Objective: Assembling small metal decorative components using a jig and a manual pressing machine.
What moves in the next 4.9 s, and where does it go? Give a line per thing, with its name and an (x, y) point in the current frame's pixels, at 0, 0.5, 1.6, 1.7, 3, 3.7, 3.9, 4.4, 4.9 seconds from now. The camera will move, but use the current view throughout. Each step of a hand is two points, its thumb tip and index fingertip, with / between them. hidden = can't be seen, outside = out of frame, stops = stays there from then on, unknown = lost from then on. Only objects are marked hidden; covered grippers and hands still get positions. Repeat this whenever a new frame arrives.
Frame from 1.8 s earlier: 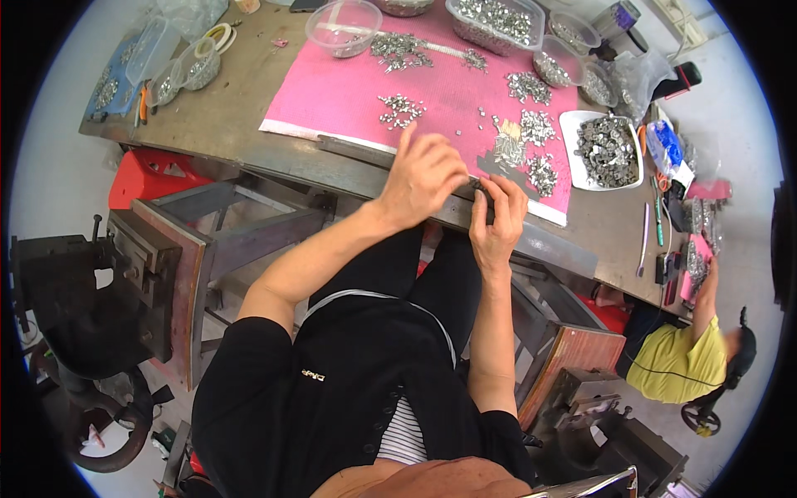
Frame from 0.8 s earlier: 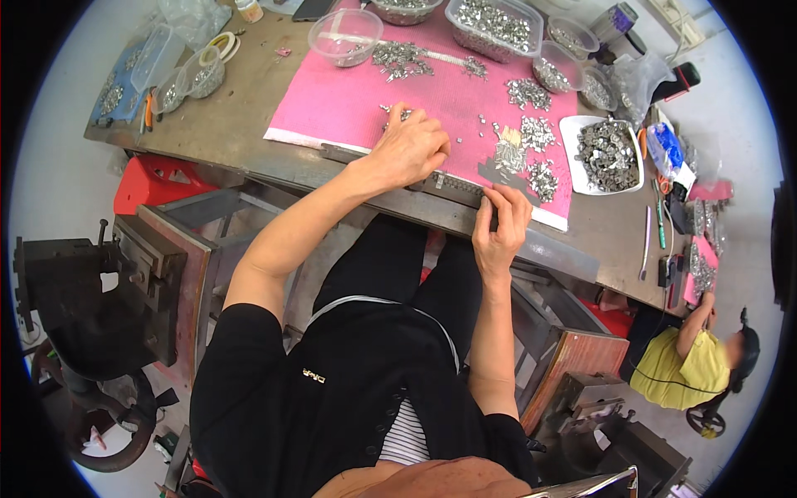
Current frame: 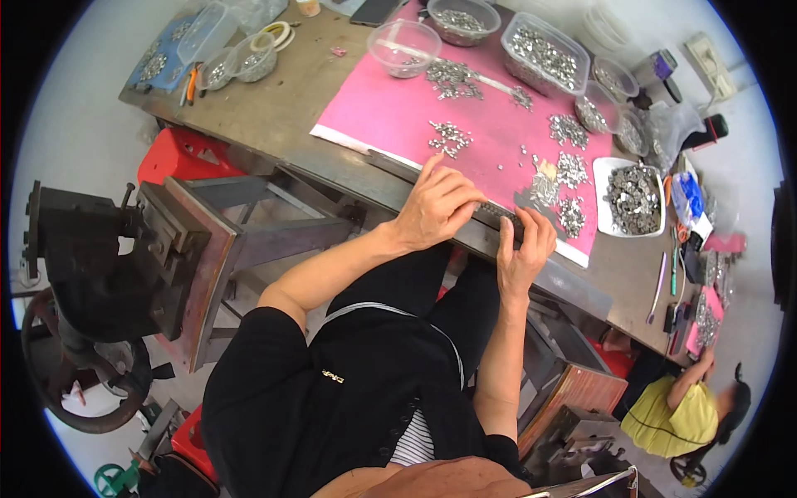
handful of small silver metal pieces: hidden hidden hidden hidden (553, 59) (516, 123) (511, 137) (503, 146) (505, 142)
left hand: (471, 205)/(479, 199) (392, 149)/(386, 119) (418, 148)/(433, 115) (430, 148)/(446, 116) (538, 113)/(520, 60) (516, 177)/(498, 107) (515, 174)/(501, 110) (494, 152)/(497, 133) (455, 161)/(457, 157)
right hand: (505, 220)/(519, 212) (504, 220)/(518, 209) (522, 214)/(536, 200) (526, 209)/(540, 194) (535, 44)/(532, 56) (516, 99)/(510, 113) (515, 102)/(513, 110) (513, 131)/(505, 129) (513, 162)/(510, 156)

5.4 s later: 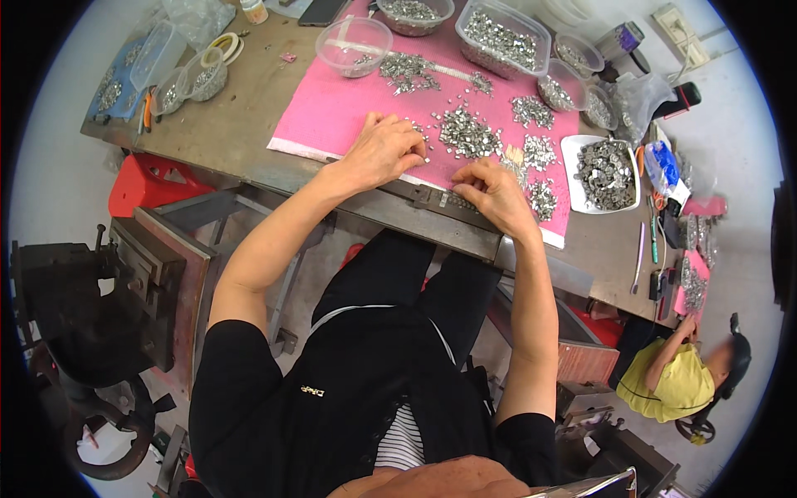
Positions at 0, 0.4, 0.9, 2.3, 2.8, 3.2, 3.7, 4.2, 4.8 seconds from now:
left hand: (418, 163)/(417, 157) (423, 160)/(423, 154) (446, 200)/(445, 190) (445, 190)/(451, 190) (450, 189)/(449, 186) (455, 182)/(455, 180) (458, 183)/(456, 182) (455, 166)/(451, 163) (466, 203)/(467, 196)
right hand: (459, 188)/(458, 179) (458, 188)/(458, 181) (463, 186)/(468, 182) (478, 174)/(484, 173) (467, 201)/(469, 198) (483, 171)/(485, 167) (468, 207)/(475, 204) (476, 173)/(476, 166) (480, 206)/(484, 201)

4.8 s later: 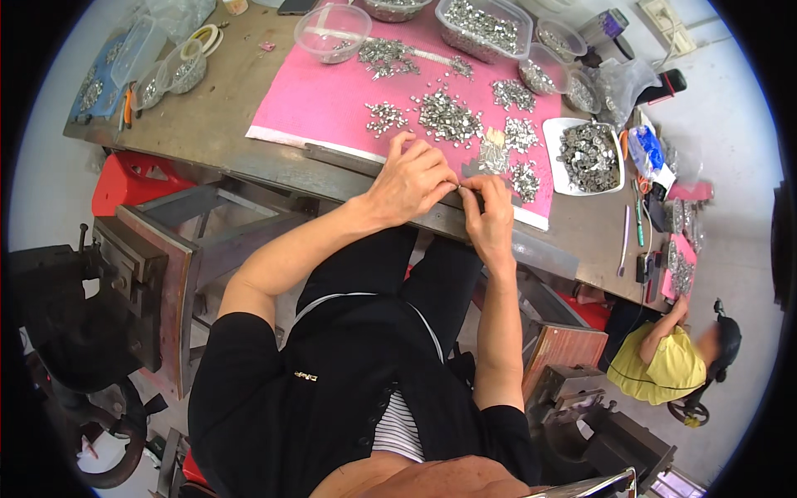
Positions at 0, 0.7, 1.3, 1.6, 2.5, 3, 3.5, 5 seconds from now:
left hand: (449, 186)/(449, 179) (447, 188)/(446, 180) (452, 186)/(448, 175) (450, 180)/(449, 173) (460, 193)/(461, 185) (460, 185)/(460, 177) (455, 175)/(452, 161) (419, 137)/(416, 133)
right hand: (463, 189)/(467, 184) (464, 154)/(467, 151) (468, 170)/(474, 168) (462, 193)/(467, 182) (468, 145)/(474, 145) (472, 190)/(474, 190) (483, 162)/(483, 157) (478, 187)/(479, 184)

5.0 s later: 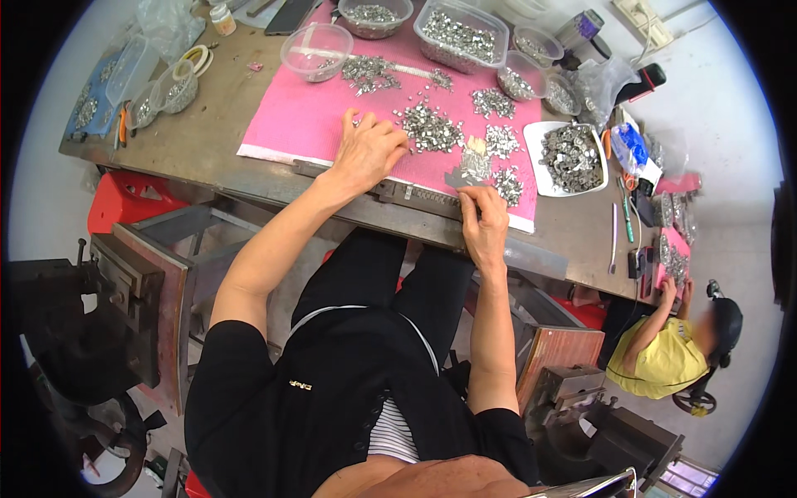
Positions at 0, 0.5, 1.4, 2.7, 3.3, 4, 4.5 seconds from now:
long dark metal jig bar: (384, 190) (384, 190) (384, 190) (439, 206) (434, 211) stops
left hand: (402, 150)/(399, 146) (400, 153)/(398, 147) (421, 156)/(416, 148) (431, 211)/(441, 191) (422, 216)/(438, 190) stops
right hand: (462, 195)/(462, 192) (445, 156)/(452, 151) (462, 208)/(465, 202) (485, 217)/(487, 209) (489, 134)/(490, 130) (469, 196)/(469, 195) (458, 211)/(463, 209)

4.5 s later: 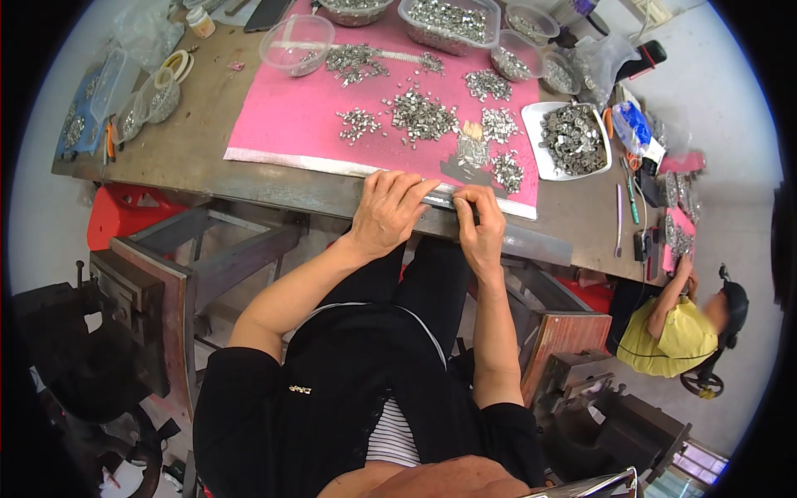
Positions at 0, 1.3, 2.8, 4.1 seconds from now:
left hand: (422, 208)/(434, 180) (417, 75)/(411, 70) (425, 160)/(422, 156) (435, 199)/(437, 192)
right hand: (456, 200)/(461, 197) (444, 78)/(449, 78) (453, 204)/(458, 199) (466, 200)/(469, 183)

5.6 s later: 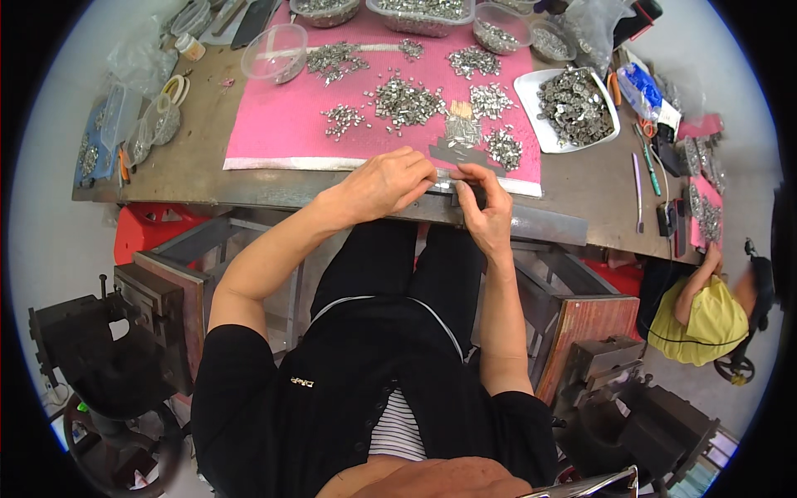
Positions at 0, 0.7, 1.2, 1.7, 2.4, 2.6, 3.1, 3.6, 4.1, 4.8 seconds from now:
left hand: (427, 188)/(430, 178) (426, 197)/(428, 174) (425, 197)/(426, 179) (424, 193)/(421, 184) (425, 191)/(415, 183) (423, 191)/(415, 182) (461, 160)/(460, 152) (457, 155)/(454, 149) (462, 164)/(460, 156) (461, 157)/(461, 152)
right hand: (460, 184)/(463, 165) (432, 71)/(430, 65) (424, 117)/(430, 117) (434, 153)/(438, 148) (439, 182)/(443, 178) (438, 184)/(441, 180) (495, 179)/(492, 174) (489, 179)/(487, 176) stops

